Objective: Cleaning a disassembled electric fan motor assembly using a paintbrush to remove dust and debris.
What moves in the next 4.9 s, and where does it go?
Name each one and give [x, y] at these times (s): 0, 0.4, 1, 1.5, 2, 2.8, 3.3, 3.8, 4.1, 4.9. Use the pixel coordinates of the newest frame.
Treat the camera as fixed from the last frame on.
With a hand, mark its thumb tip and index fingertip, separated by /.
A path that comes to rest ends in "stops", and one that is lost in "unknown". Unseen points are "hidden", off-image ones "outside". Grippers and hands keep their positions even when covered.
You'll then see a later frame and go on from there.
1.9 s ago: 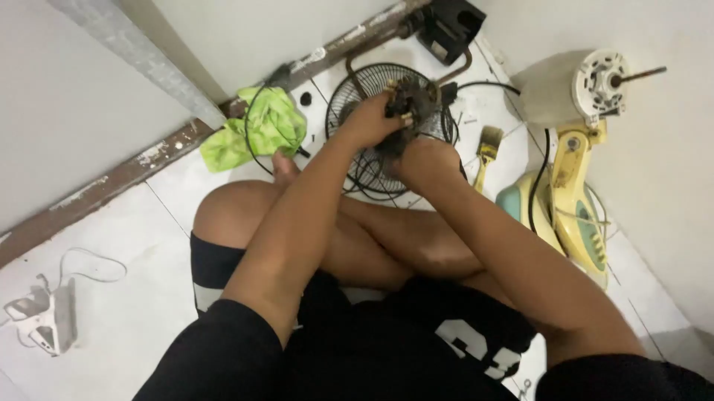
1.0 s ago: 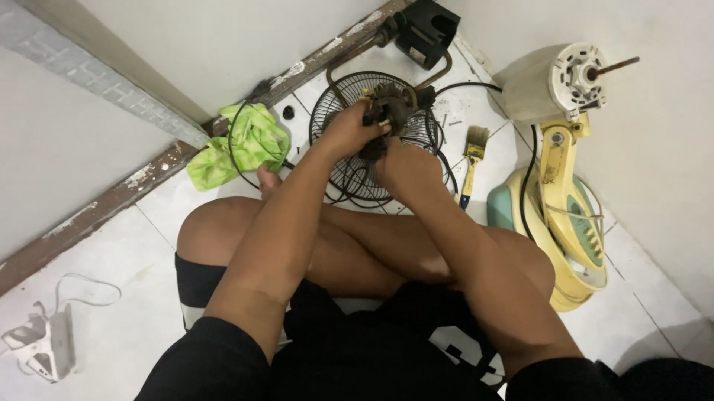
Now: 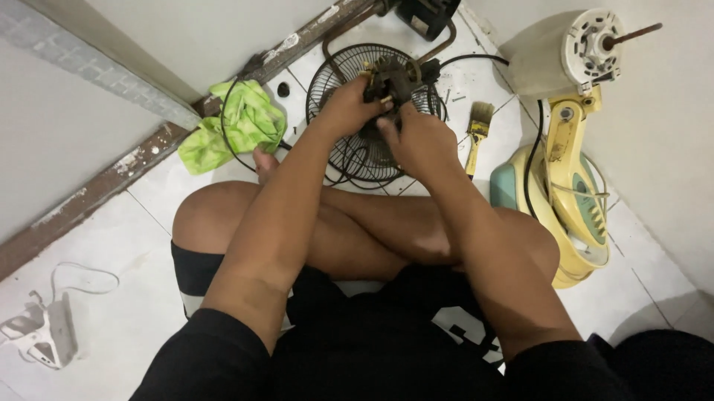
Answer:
black-handled screwdriver: hidden hidden hidden hidden hidden hidden [407, 124] [397, 127] [400, 128] [407, 142]
right hand: [387, 124]/[406, 125] [390, 126]/[414, 108] [406, 137]/[408, 123] [401, 138]/[400, 116] [397, 127]/[415, 118] [400, 130]/[411, 129] [413, 133]/[413, 114] [394, 142]/[408, 122] [401, 137]/[410, 111] [426, 153]/[427, 142]

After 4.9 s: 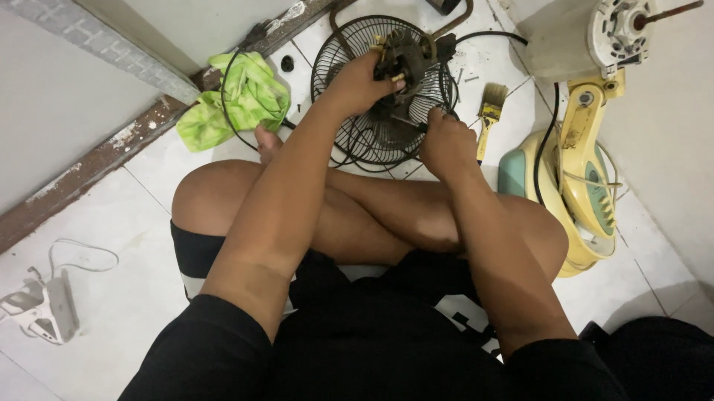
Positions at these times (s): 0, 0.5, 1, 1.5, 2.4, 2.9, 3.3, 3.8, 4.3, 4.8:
fan motor assembly: [404, 59] [404, 59] [404, 59] [404, 58] [405, 60] [406, 58] [405, 56] [407, 10] outside outside
black-handled screwdriver: [417, 125] [422, 126] [409, 124] [394, 122] [500, 84] [488, 88] [503, 87] [474, 108] stops
round black wire fan grille: [382, 90] [382, 90] [382, 90] [382, 90] [382, 90] [382, 90] [382, 90] [382, 90] [382, 90] [385, 75]
left hand: [396, 87]/[387, 65] [396, 87]/[385, 64] [398, 87]/[385, 68] [397, 86]/[386, 67] [395, 89]/[386, 67] [396, 87]/[385, 69] [393, 84]/[385, 55] [393, 31]/[387, 1] outside outside
right hand: [436, 137]/[437, 125] [430, 135]/[441, 126] [400, 130]/[412, 122] [400, 124]/[404, 120] [481, 98]/[487, 101] [474, 102]/[478, 103] [484, 99]/[489, 92] [476, 102]/[489, 100] [431, 85]/[441, 70] [311, 127]/[321, 90]

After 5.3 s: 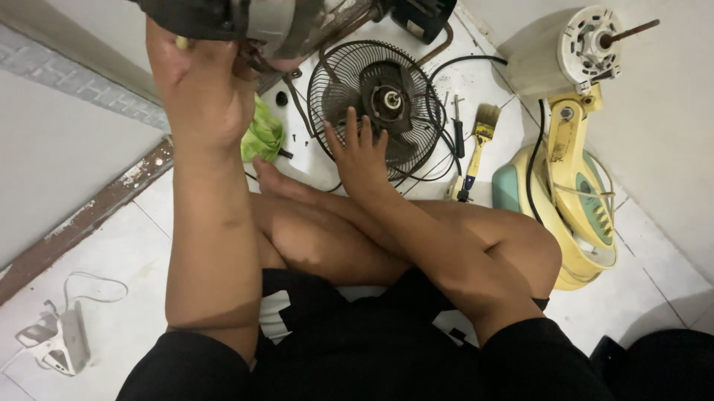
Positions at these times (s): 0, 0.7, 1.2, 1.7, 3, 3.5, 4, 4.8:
fan motor assembly: [251, 22] [161, 12] outside hidden [392, 54] [424, 90] [436, 90] [432, 85]
round black wire fan grille: [377, 107] [387, 106] [395, 110] [400, 111] [402, 124] stops
left hand: [230, 21]/outside [141, 10]/outside outside outside [375, 93]/[369, 58] [403, 102]/[401, 90] [402, 110]/[387, 27] [421, 118]/[395, 58]
right hand: [348, 154]/[329, 121] [373, 165]/[366, 117] [385, 170]/[369, 127] [400, 177]/[390, 124] [455, 96]/[457, 70] [433, 122]/[445, 70] [459, 121]/[467, 66] [440, 118]/[468, 72]

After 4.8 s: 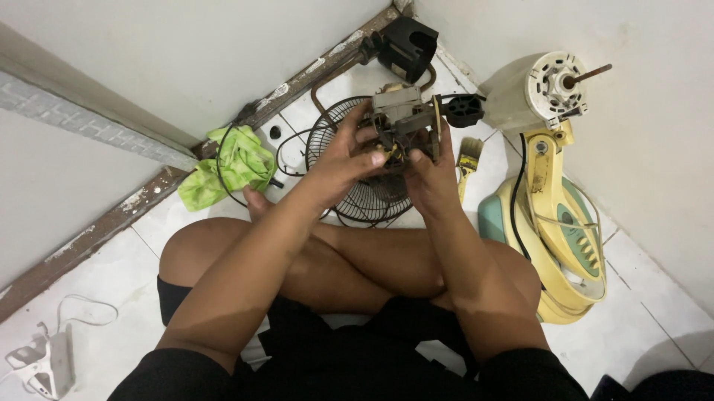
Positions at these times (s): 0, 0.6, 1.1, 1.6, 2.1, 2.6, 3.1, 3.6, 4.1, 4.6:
fan motor assembly: [402, 126] [383, 122] [367, 118] [388, 153] [390, 132] [370, 130] [363, 123] [386, 138] stops
left hand: [385, 157]/[368, 103] [379, 158]/[350, 99] [368, 161]/[329, 75] [373, 184]/[366, 101] [379, 154]/[334, 89] [347, 137]/[362, 119] [353, 135]/[344, 103] [404, 170]/[358, 94] [417, 177]/[362, 99] [411, 174]/[360, 97]
right hand: [412, 154]/[436, 112] [382, 169]/[415, 116] [458, 129]/[456, 100] [407, 179]/[416, 127] [408, 141]/[423, 115] [387, 167]/[409, 128] [432, 131]/[440, 101] [416, 144]/[406, 118] [423, 149]/[403, 127] [418, 152]/[409, 119]

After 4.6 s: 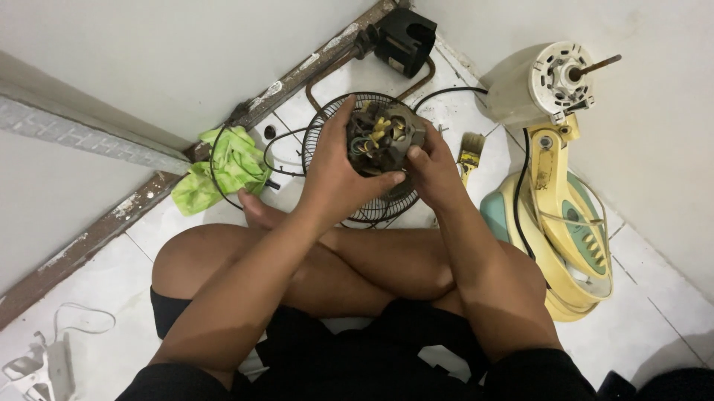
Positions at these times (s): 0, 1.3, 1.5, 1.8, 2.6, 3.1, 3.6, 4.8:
fan motor assembly: [382, 137] [322, 107] [323, 105] [319, 102] [342, 114] [345, 121] [339, 117] [340, 117]
yellow paintbrush: [467, 166] [467, 166] [477, 154] [476, 106] [452, 115] [449, 114] [428, 130] [426, 131]
left hand: [405, 173]/[351, 95] [293, 116]/[320, 99] [283, 117]/[319, 93] [286, 111]/[318, 95] [344, 125]/[319, 85] [360, 112]/[311, 94] [352, 114]/[304, 91] [349, 114]/[306, 95]
right hand: [413, 149]/[403, 116] [461, 179]/[473, 182] [478, 164]/[483, 173] [485, 123]/[481, 110] [448, 119]/[450, 115] [444, 120]/[445, 111] [425, 137]/[422, 125] [419, 139]/[416, 130]

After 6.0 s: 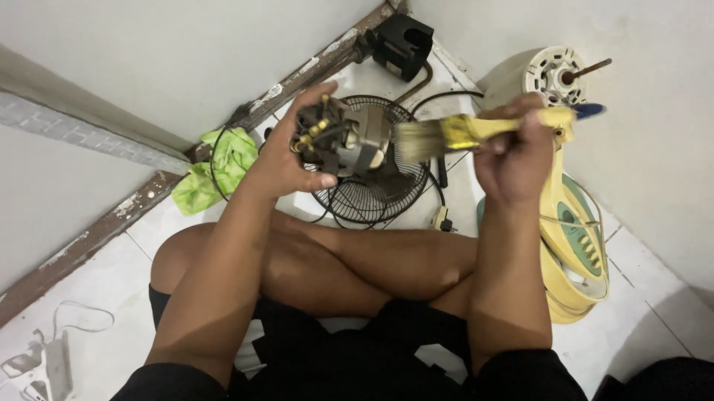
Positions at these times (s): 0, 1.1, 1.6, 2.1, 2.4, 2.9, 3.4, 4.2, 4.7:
fan motor assembly: [344, 140] [358, 155] [358, 155] [362, 160] [361, 159] [364, 162] [361, 158] [329, 115] [332, 115]
yellow paintbrush: [489, 129] [464, 122] [464, 136] [450, 120] [458, 139] [452, 126] [457, 120] [452, 107] [438, 132]
left hand: [338, 189]/[329, 84] [359, 198]/[356, 116] [359, 198]/[360, 115] [361, 200]/[368, 125] [360, 198]/[368, 124] [361, 201]/[371, 126] [360, 201]/[362, 112] [284, 108]/[331, 95] [311, 112]/[335, 96]
right hand: [543, 116]/[523, 119] [476, 109]/[474, 113] [506, 104]/[482, 118] [471, 97]/[463, 110] [490, 103]/[472, 122] [475, 100]/[468, 112] [479, 96]/[469, 111] [478, 119]/[471, 109] [445, 134]/[443, 131]

